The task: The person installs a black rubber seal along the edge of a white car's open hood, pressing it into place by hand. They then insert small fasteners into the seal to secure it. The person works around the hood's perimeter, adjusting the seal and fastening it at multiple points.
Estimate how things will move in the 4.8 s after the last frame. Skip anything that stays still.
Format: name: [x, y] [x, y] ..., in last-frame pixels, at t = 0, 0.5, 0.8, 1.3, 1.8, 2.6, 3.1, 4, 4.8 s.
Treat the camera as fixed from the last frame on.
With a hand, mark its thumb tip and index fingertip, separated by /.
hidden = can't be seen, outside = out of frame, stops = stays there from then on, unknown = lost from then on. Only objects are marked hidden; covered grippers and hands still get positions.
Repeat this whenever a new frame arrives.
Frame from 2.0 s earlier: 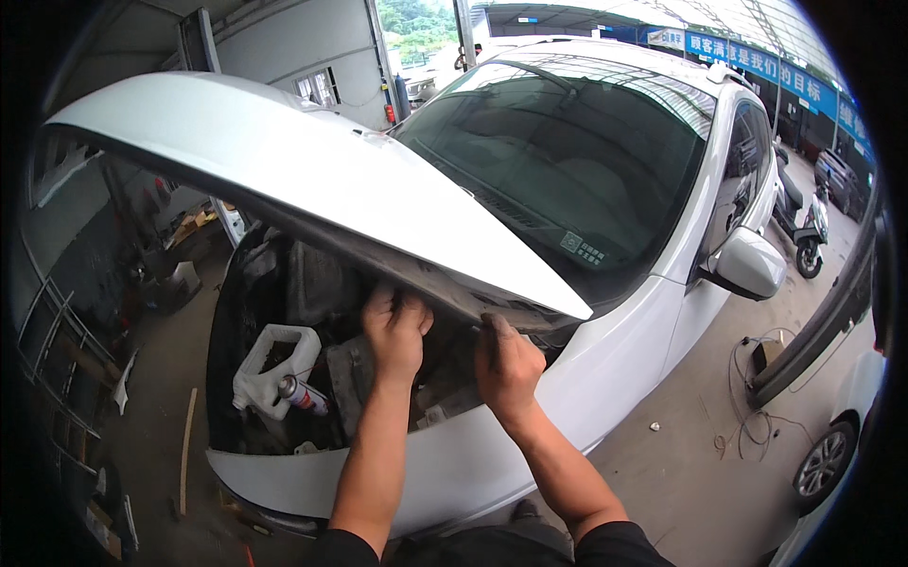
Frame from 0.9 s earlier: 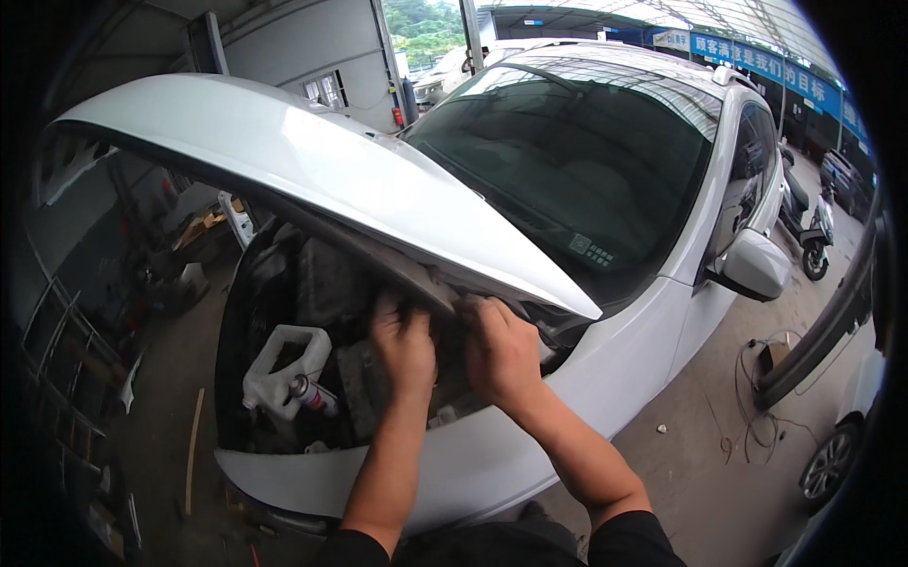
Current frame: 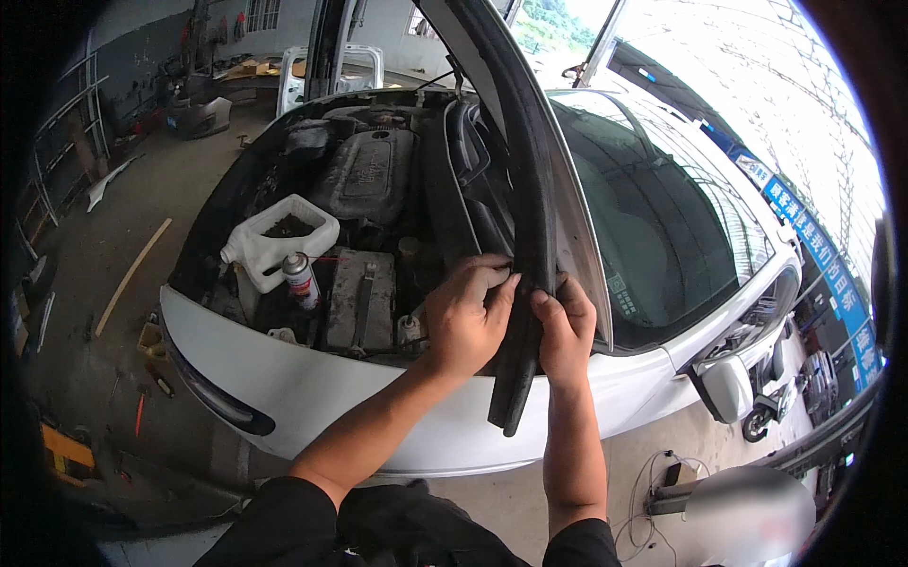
black rubber hood seal: [531, 191] [530, 187] [524, 182] [522, 181] [519, 180] [509, 164] [508, 170] [518, 180] [571, 140]
left hand: [513, 276]/[505, 274] [518, 273]/[516, 269] [512, 278]/[507, 276] [517, 281]/[512, 268] [513, 276]/[513, 269] [533, 265]/[533, 259] [541, 242]/[534, 238] [546, 250]/[541, 249] [556, 287]/[560, 272]
right hand: [539, 293]/[535, 295] [539, 290]/[538, 287] [541, 291]/[538, 276] [543, 295]/[538, 279] [540, 295]/[537, 282] [549, 301]/[551, 277] [554, 276]/[567, 272] [528, 337]/[526, 324] [586, 273]/[567, 269]

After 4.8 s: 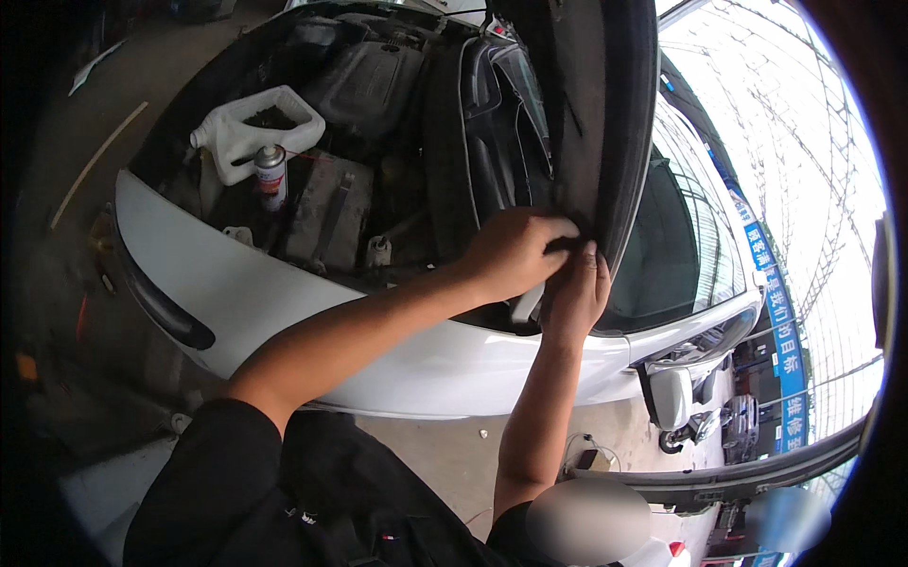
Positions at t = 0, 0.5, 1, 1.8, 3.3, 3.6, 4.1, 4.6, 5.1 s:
black rubber hood seal: [627, 113] [628, 99] [631, 87] [635, 63] [633, 115] [637, 147] outside stops
left hand: [567, 250]/[574, 236] [584, 213]/[587, 212] [595, 214]/[601, 213] [582, 210]/[582, 199] [555, 236]/[541, 233] [552, 239]/[548, 236] [481, 193]/[483, 205] [324, 146]/[336, 153] [289, 120]/[294, 120]
right hand: [596, 245]/[576, 235] [593, 248]/[570, 233] [584, 247]/[564, 246] [589, 225]/[574, 223] [591, 219]/[579, 213] [598, 216]/[583, 209] [491, 233]/[492, 237] [319, 177]/[329, 157] [276, 202]/[278, 200]

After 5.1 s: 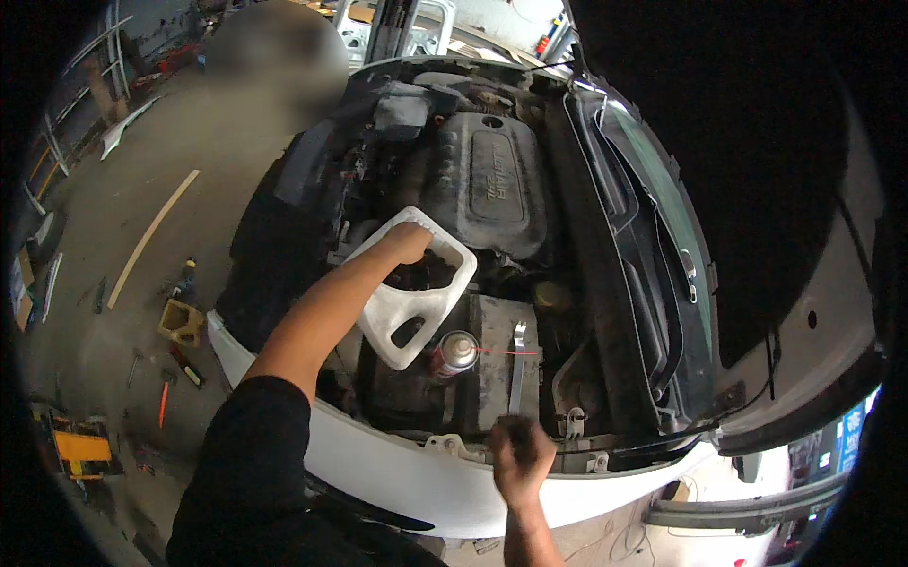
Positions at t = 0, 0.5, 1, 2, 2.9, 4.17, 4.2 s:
small black push fastener: hidden hidden hidden [421, 259] [481, 440] [662, 484] [663, 484]
left hand: [419, 248]/[423, 245] [410, 263]/[413, 262] [410, 253]/[411, 250] [427, 250]/[425, 253] [461, 453]/[481, 436] [664, 482]/[657, 482] [666, 480]/[659, 480]
right hand: [501, 428]/[503, 425] [471, 476]/[476, 471] [478, 481]/[481, 476] [477, 476]/[479, 472] [482, 449]/[488, 439] [665, 488]/[664, 489] [667, 487]/[666, 488]

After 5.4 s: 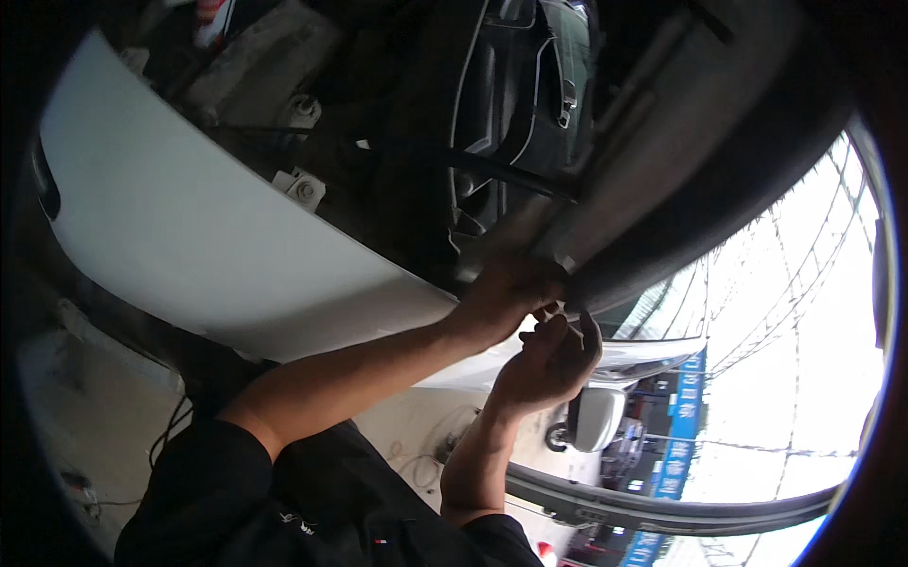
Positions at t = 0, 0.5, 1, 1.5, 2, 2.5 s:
black rubber hood seal: [724, 198] [728, 226] [734, 219] [735, 207] [743, 202] [745, 189]
left hand: [559, 286]/[560, 300] [555, 289]/[567, 291] [551, 298]/[560, 301] [538, 292]/[545, 293] [543, 293]/[554, 288] [542, 303]/[551, 288]
right hand: [558, 320]/[582, 314] [573, 325]/[585, 319] [564, 329]/[576, 315] [555, 314]/[550, 296] [558, 318]/[555, 297] [554, 319]/[556, 300]

